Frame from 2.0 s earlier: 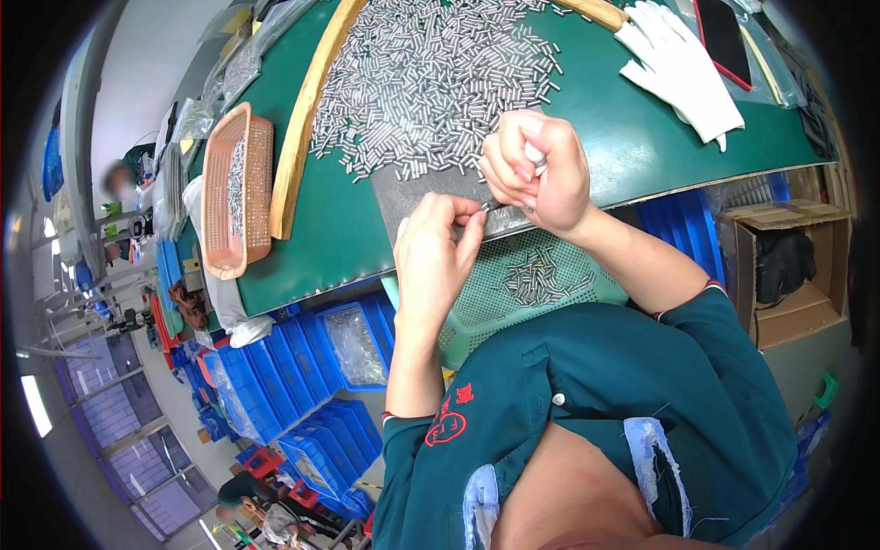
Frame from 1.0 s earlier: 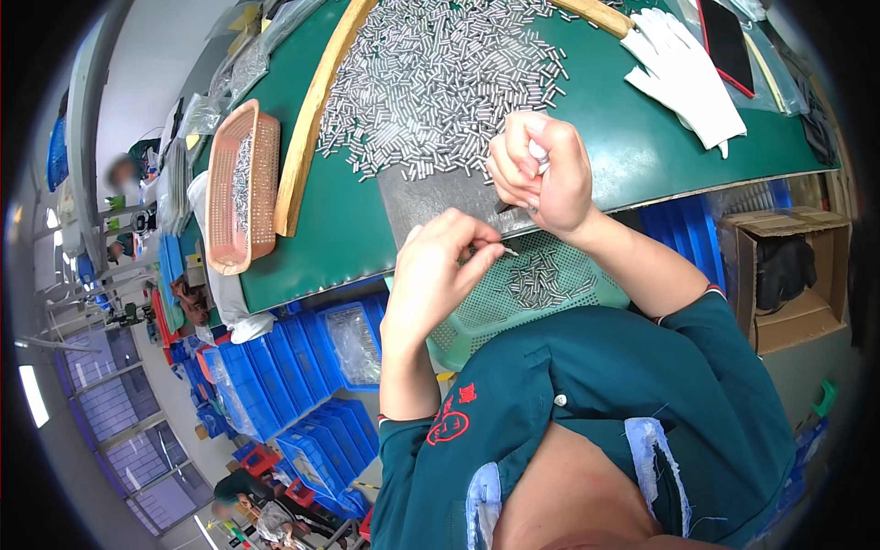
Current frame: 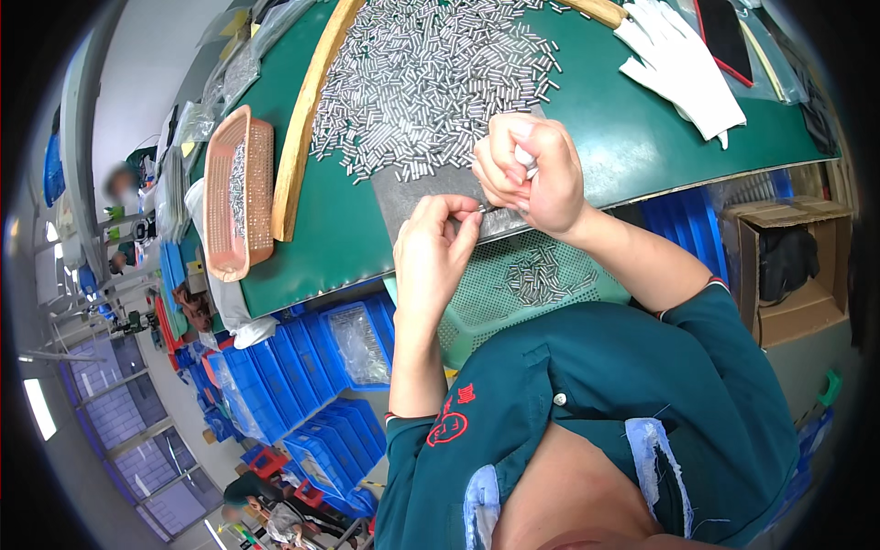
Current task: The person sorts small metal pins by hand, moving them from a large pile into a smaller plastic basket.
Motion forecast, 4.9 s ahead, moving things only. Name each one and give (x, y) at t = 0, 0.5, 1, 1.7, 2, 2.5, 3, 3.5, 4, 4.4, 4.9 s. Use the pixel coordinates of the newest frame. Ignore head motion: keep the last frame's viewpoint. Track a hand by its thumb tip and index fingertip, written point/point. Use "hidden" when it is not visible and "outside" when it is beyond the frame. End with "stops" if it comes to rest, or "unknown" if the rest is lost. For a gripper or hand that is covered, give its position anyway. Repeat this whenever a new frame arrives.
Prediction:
small white-handled hand tool: (525, 161) (493, 192) (517, 173) (526, 163) (531, 164) (533, 163) (512, 197) (560, 158) (553, 159) (551, 160) (538, 156)
left hand: (475, 218)/(468, 210) (475, 216)/(468, 210) (475, 216)/(468, 209) (484, 218)/(459, 216) (476, 219)/(463, 212) (475, 223)/(468, 210) (477, 222)/(469, 211) (483, 189)/(465, 175) (485, 214)/(477, 203) stops
right hand: (515, 122)/(522, 172) (487, 157)/(501, 198) (505, 151)/(514, 187) (517, 137)/(523, 177) (523, 137)/(525, 178) (526, 125)/(531, 173) (502, 172)/(515, 202) (555, 116)/(556, 168) (548, 125)/(545, 175) (542, 130)/(542, 175) (524, 135)/(533, 177)

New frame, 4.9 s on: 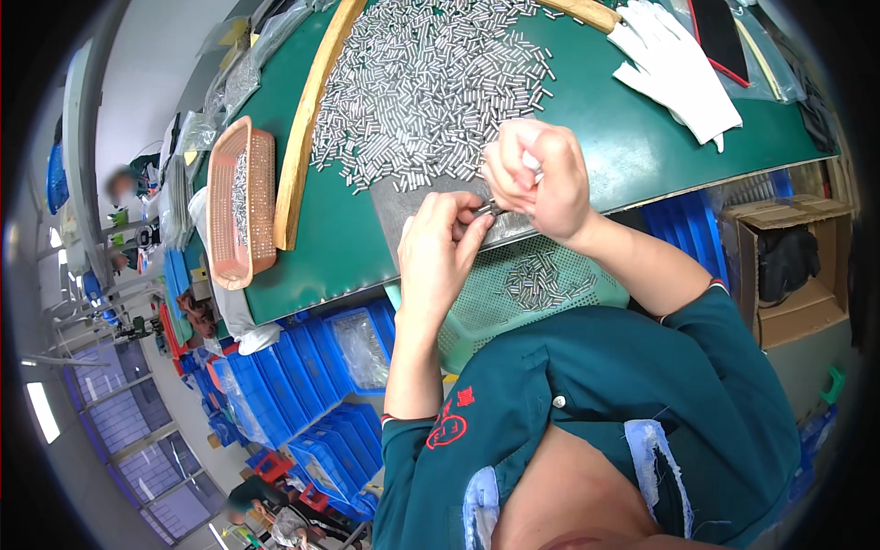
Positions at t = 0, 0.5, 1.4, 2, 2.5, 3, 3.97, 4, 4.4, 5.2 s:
small white-handled hand tool: (532, 165) (543, 166) (498, 205) (557, 153) (556, 157) (549, 167) (540, 204) (529, 210) (563, 168) (560, 170)
left hand: (485, 222)/(476, 214) (476, 226)/(466, 218) (483, 226)/(471, 225) (478, 206)/(465, 199) (469, 199)/(460, 195) (492, 222)/(482, 218) (496, 226)/(488, 222) (497, 226)/(488, 222) (494, 224)/(493, 215) (495, 229)/(488, 222)
right hand: (517, 145)/(527, 186) (536, 136)/(539, 180) (487, 184)/(505, 218) (553, 116)/(548, 166) (551, 120)/(551, 173) (539, 131)/(545, 182) (539, 162)/(546, 207) (530, 170)/(539, 213) (556, 127)/(562, 183) (553, 136)/(557, 188)

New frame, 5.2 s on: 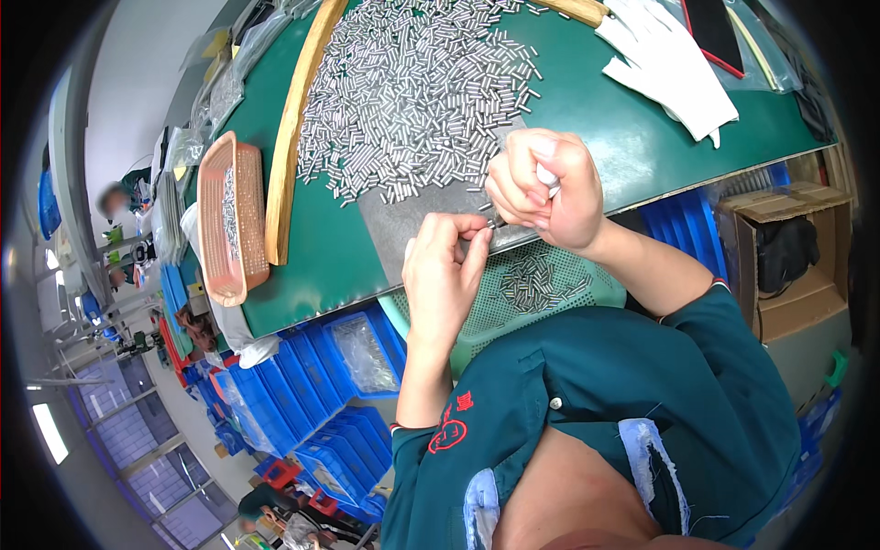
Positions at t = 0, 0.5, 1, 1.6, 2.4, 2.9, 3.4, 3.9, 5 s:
small white-handled hand tool: (547, 177) (501, 218) (530, 160) (539, 166) (527, 176) (528, 181) (539, 164) (545, 168) (535, 171)
small metal pin: (492, 224) (502, 241) (512, 258) hidden hidden hidden hidden hidden hidden
left hand: (485, 236)/(478, 229) (483, 235)/(474, 232) (494, 256)/(487, 247) (484, 225)/(475, 217) (485, 225)/(477, 223) (485, 225)/(476, 224) (472, 223)/(475, 216) (476, 231)/(464, 227) (478, 222)/(469, 216)
right hand: (538, 143)/(545, 196) (489, 191)/(507, 229) (519, 121)/(502, 166) (530, 125)/(533, 181) (517, 152)/(530, 191) (520, 140)/(532, 192) (528, 129)/(535, 178) (535, 131)/(539, 184) (524, 136)/(531, 185)

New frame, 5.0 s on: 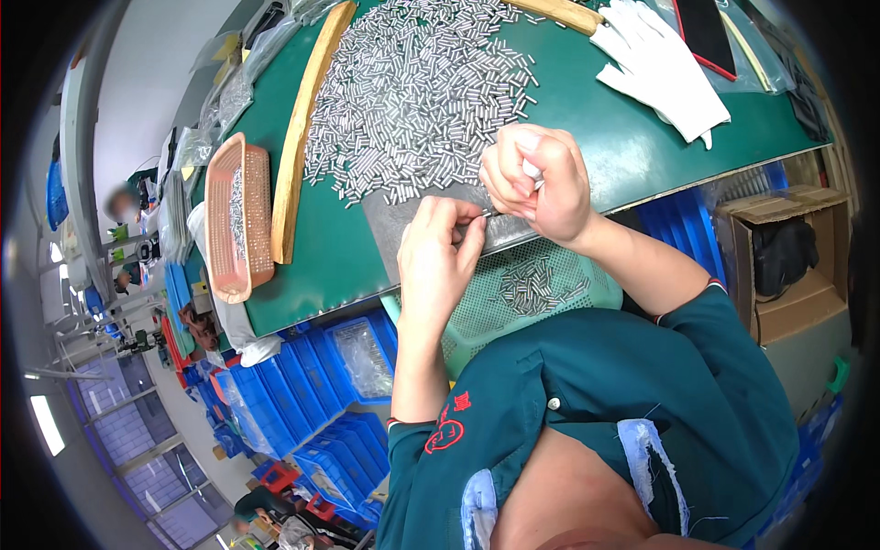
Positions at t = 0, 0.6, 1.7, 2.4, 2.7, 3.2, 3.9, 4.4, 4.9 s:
small white-handled hand tool: (532, 172) (526, 184) (539, 177) (537, 176) (535, 177) (536, 176) (515, 171) (520, 173) (525, 171)
small metal pin: (488, 213) (490, 215) (489, 214) (490, 217) (483, 218) (491, 218) (511, 258) hidden hidden
left hand: (479, 224)/(470, 218) (484, 225)/(475, 219) (482, 226)/(474, 218) (482, 225)/(479, 216) (485, 228)/(469, 218) (483, 231)/(474, 227) (487, 249)/(482, 244) (444, 200)/(436, 192) (479, 230)/(471, 226)
right hand: (521, 138)/(529, 186) (518, 150)/(527, 193) (529, 142)/(537, 193) (525, 146)/(535, 192) (523, 148)/(532, 193) (524, 143)/(532, 193) (502, 137)/(515, 185) (506, 141)/(518, 187) (514, 139)/(522, 187)

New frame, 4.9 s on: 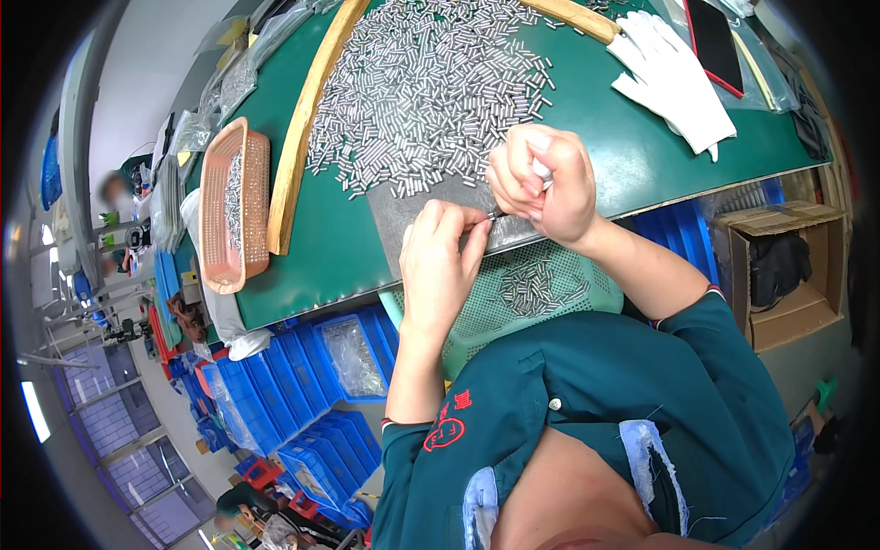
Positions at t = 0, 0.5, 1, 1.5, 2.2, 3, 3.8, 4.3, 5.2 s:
small white-handled hand tool: (542, 170) (529, 183) (549, 173) (538, 164) (547, 170) (527, 190) (549, 176) (538, 191) (542, 171)
right hand: (533, 138)/(537, 186) (514, 163)/(529, 201) (542, 135)/(547, 188) (528, 130)/(534, 180) (539, 137)/(543, 185) (520, 157)/(527, 200) (544, 143)/(544, 191) (530, 161)/(535, 205) (534, 137)/(538, 185)

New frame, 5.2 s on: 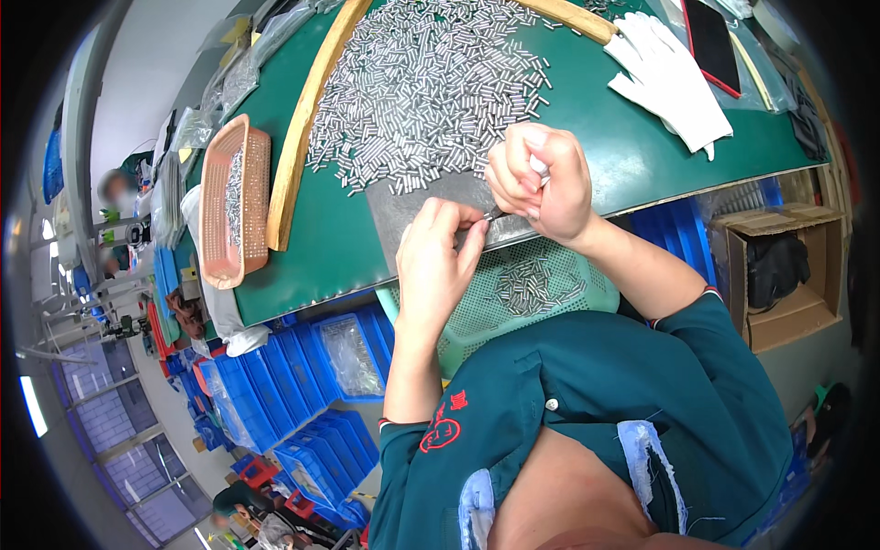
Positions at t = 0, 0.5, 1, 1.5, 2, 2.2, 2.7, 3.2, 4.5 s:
small white-handled hand tool: (539, 168) (536, 172) (531, 167) (685, 197) (637, 234) (631, 227) (632, 235) (637, 252) (505, 172)
green plastic mesh basket: (499, 293) (499, 293) (499, 293) (496, 280) (502, 274) (503, 271) (502, 287) (502, 304) (507, 306)
small metal pin: (488, 216) (489, 219) (496, 261) hidden hidden hidden hidden hidden hidden
left hand: (482, 226)/(472, 221) (481, 229)/(472, 227) (486, 270)/(477, 265) (413, 312)/(375, 299) (422, 293)/(398, 270) (422, 293)/(397, 270) (418, 306)/(396, 286) (486, 307)/(484, 295) (452, 230)/(446, 226)
right hand: (531, 134)/(535, 181) (528, 140)/(534, 187) (523, 135)/(532, 185) (692, 159)/(675, 214) (609, 223)/(617, 249) (601, 220)/(600, 228) (603, 226)/(593, 231) (606, 241)/(598, 250) (504, 113)/(499, 185)

